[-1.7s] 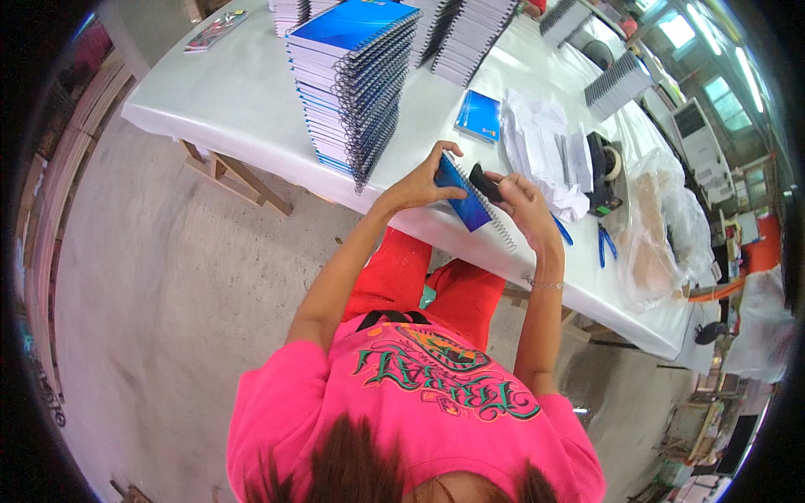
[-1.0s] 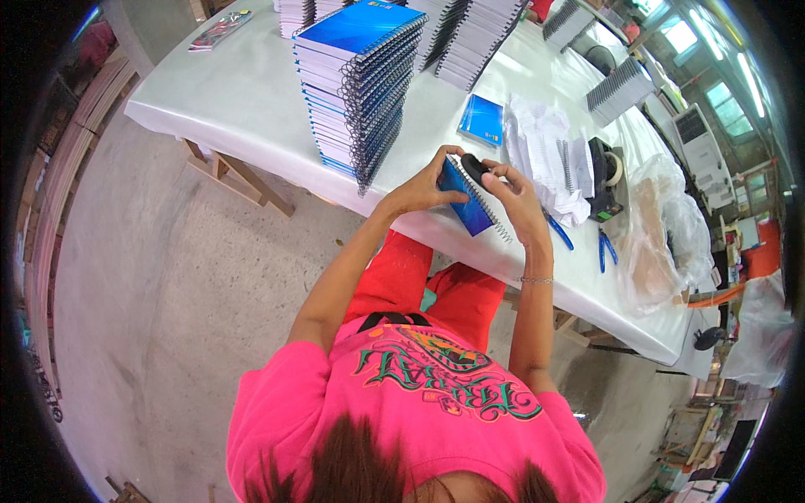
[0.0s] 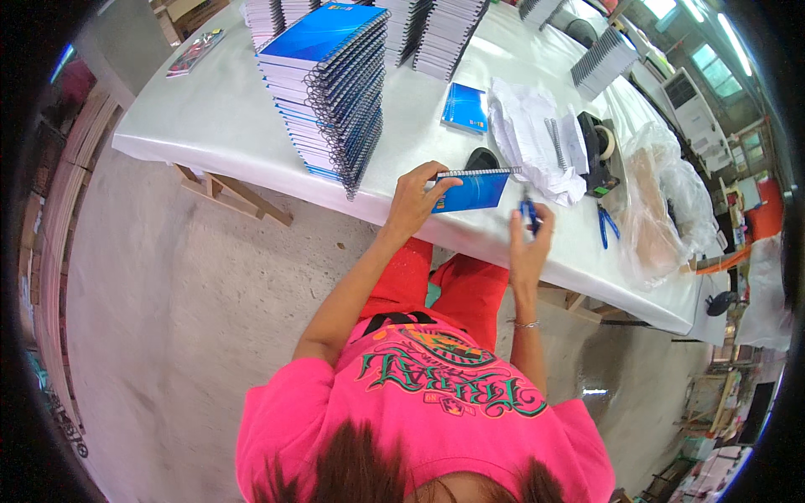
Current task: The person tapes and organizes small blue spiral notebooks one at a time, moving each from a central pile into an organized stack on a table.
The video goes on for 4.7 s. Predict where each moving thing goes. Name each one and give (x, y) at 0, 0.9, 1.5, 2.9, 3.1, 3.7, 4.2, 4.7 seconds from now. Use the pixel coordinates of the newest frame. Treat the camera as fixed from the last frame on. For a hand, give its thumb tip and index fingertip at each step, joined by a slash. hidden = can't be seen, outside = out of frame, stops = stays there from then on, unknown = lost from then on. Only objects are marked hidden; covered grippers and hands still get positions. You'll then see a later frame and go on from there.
small blue spiral notebook: (473, 191) (469, 193) (436, 70) (321, 31) stops
small blue spiral notebook: (465, 107) (465, 107) (465, 107) (465, 107) (466, 107) (476, 131) (439, 188) (442, 181)
blue-handled cutting pliers: (530, 214) (454, 218) (547, 205) (553, 212) stops
left hand: (457, 181)/(446, 177) (443, 193)/(448, 184) (403, 69)/(378, 38) (264, 36)/(245, 38) (333, 119)/(327, 109) (450, 135)/(449, 122) (427, 188)/(441, 176) (477, 202)/(447, 173)
right hand: (518, 212)/(536, 206) (453, 219)/(456, 213) (534, 207)/(547, 196) (476, 116)/(485, 113) (467, 120)/(485, 119) (478, 159)/(480, 147) (545, 148)/(550, 137) (574, 135)/(575, 121)

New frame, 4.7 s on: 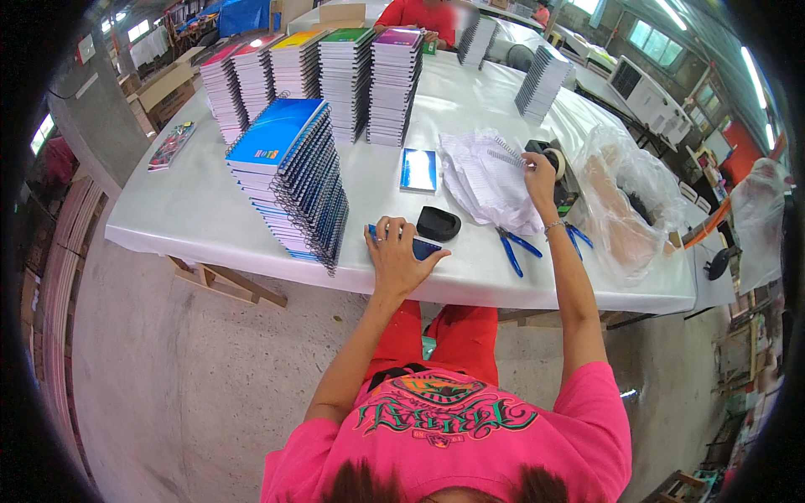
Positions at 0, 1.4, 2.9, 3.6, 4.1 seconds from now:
small blue spiral notebook: (407, 244) (409, 243) (402, 241) (387, 246) (388, 246)
wire binding coil: (512, 153) (482, 254) (458, 240) (457, 268) (457, 266)
left hand: (446, 254)/(413, 235) (440, 252)/(421, 238) (403, 240)/(394, 223) (411, 251)/(384, 220) (417, 254)/(389, 220)
right hand: (526, 166)/(524, 152) (456, 252)/(450, 245) (444, 233)/(440, 228) (437, 237)/(442, 224) (450, 243)/(459, 240)

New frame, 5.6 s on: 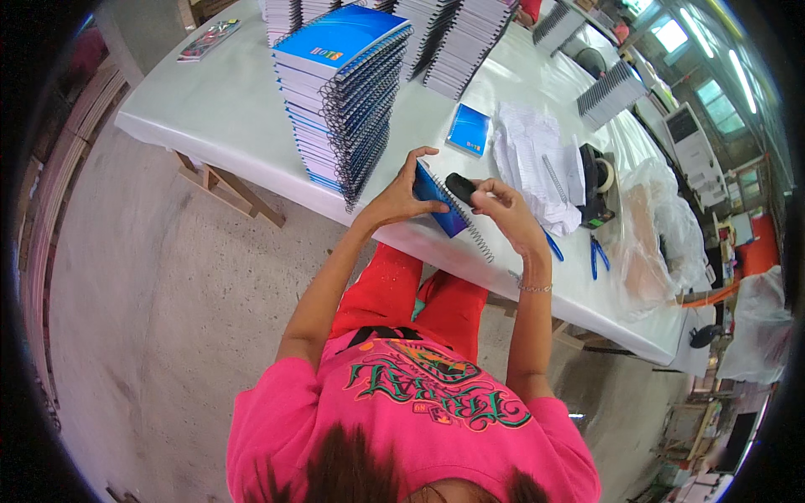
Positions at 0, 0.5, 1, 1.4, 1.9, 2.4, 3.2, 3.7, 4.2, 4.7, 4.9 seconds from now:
small blue spiral notebook: (440, 201) (439, 201) (439, 202) (438, 202) (464, 207) (461, 209) (463, 207) outside (337, 33) stops
black rounded pad: (463, 190) (462, 181) (460, 184) (447, 176) (475, 189) stops
blue-handled cutting pliers: (552, 244) (552, 244) (552, 244) (552, 244) (541, 232) (482, 224) (487, 248) (557, 230) (583, 242) stops
wire binding coil: (459, 214) (458, 210) (456, 210) (452, 206) (475, 201) (470, 199) (470, 196) outside (366, 44) stops
left hand: (447, 210)/(431, 146) (444, 215)/(435, 151) (444, 214)/(436, 152) (444, 211)/(436, 151) (448, 195)/(439, 175) (438, 201)/(439, 190) (439, 205)/(443, 189) outside outside/(415, 19) (409, 3)/(426, 23) (489, 27)/(508, 26)
right hand: (469, 199)/(474, 199) (456, 187)/(468, 187) (469, 186)/(469, 190) (454, 183)/(461, 184) (532, 234)/(552, 228) (457, 243)/(481, 220) (467, 233)/(456, 235) (546, 231)/(551, 219) (533, 184)/(532, 180) (479, 135)/(490, 137) (470, 139)/(487, 143)

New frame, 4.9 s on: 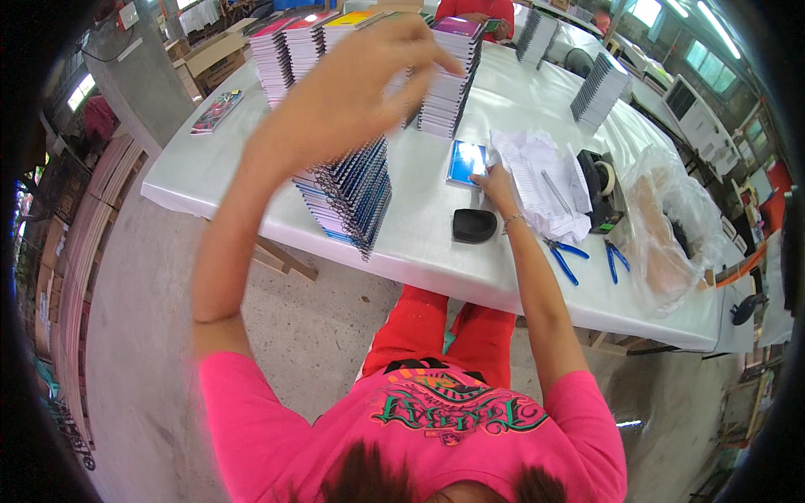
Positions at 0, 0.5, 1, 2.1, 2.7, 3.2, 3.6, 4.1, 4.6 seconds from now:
small blue spiral notebook: (468, 162) (476, 159) (450, 215) (440, 247) (440, 246) (447, 249) (436, 244) (445, 238) (446, 237)
black rounded pad: (474, 226) (474, 226) (474, 226) (474, 226) (474, 226) (474, 226) (467, 222) (497, 229) (492, 243)
wire binding coil: (556, 192) (556, 192) (553, 193) (509, 257) (504, 256) (504, 254) (499, 265) (491, 265) (489, 264)
left hand: (433, 82)/(453, 72) (451, 182)/(444, 167) (435, 209)/(442, 198) (473, 256)/(453, 241) (471, 252)/(454, 236) (459, 247)/(445, 227) (452, 254)/(427, 226) (457, 249)/(431, 208) (458, 246)/(432, 207)
right hand: (472, 173)/(490, 174) (489, 178)/(497, 175) (544, 176)/(554, 165) (489, 255)/(488, 247) (487, 252)/(487, 248) (486, 243)/(483, 236) (466, 247)/(472, 224) (515, 229)/(501, 223) (500, 240)/(491, 237)

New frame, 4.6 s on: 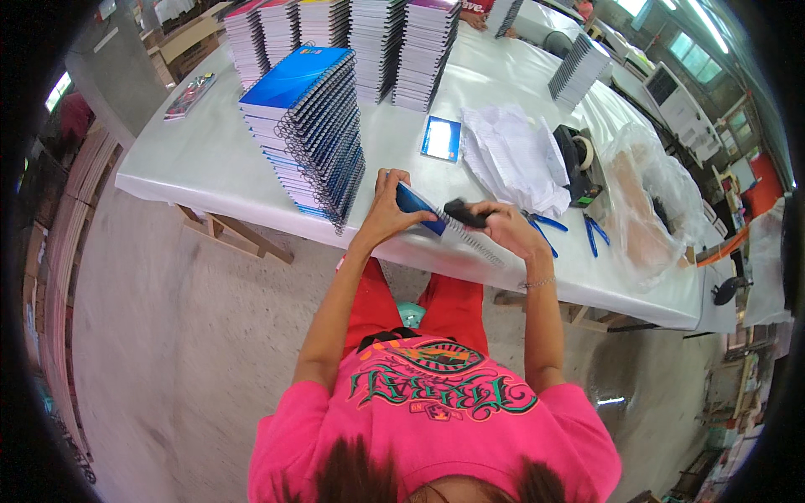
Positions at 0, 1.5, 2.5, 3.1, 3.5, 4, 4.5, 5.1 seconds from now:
black rounded pad: (468, 214) (470, 177) stops
wire binding coil: (465, 235) (475, 206) (454, 197) stops
left hand: (433, 219)/(406, 180) (436, 206)/(412, 188) (434, 201)/(403, 186) (432, 201)/(401, 188) (427, 204)/(401, 190) stops
right hand: (476, 211)/(467, 209) (444, 207)/(449, 194) (440, 203)/(440, 193) (437, 193)/(437, 189) (438, 195)/(437, 191) (437, 198)/(436, 192) stops

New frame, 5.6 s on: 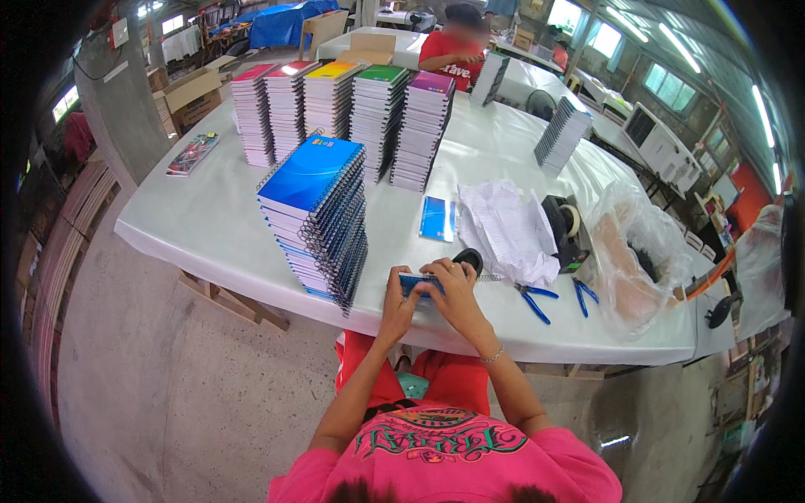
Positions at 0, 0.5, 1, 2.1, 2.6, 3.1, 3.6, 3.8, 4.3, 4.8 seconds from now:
blue-handled cutting pliers: (533, 298) (533, 298) (533, 298) (533, 298) (533, 298) (533, 298) (533, 298) (533, 298) (529, 309) (458, 310)
left hand: (422, 284)/(411, 276) (417, 284)/(411, 275) (417, 284)/(411, 275) (410, 284)/(414, 263) (412, 286)/(412, 259) (413, 284)/(412, 257) (414, 286)/(415, 261) (419, 287)/(423, 269) (419, 285)/(419, 277) (423, 288)/(417, 280)
right hand: (429, 281)/(427, 275) (430, 280)/(425, 275) (427, 278)/(425, 272) (419, 278)/(419, 274) (417, 278)/(419, 273) (417, 281)/(415, 273) (466, 267)/(475, 253) (535, 295)/(560, 279) (527, 324)/(545, 296) (449, 328)/(464, 298)

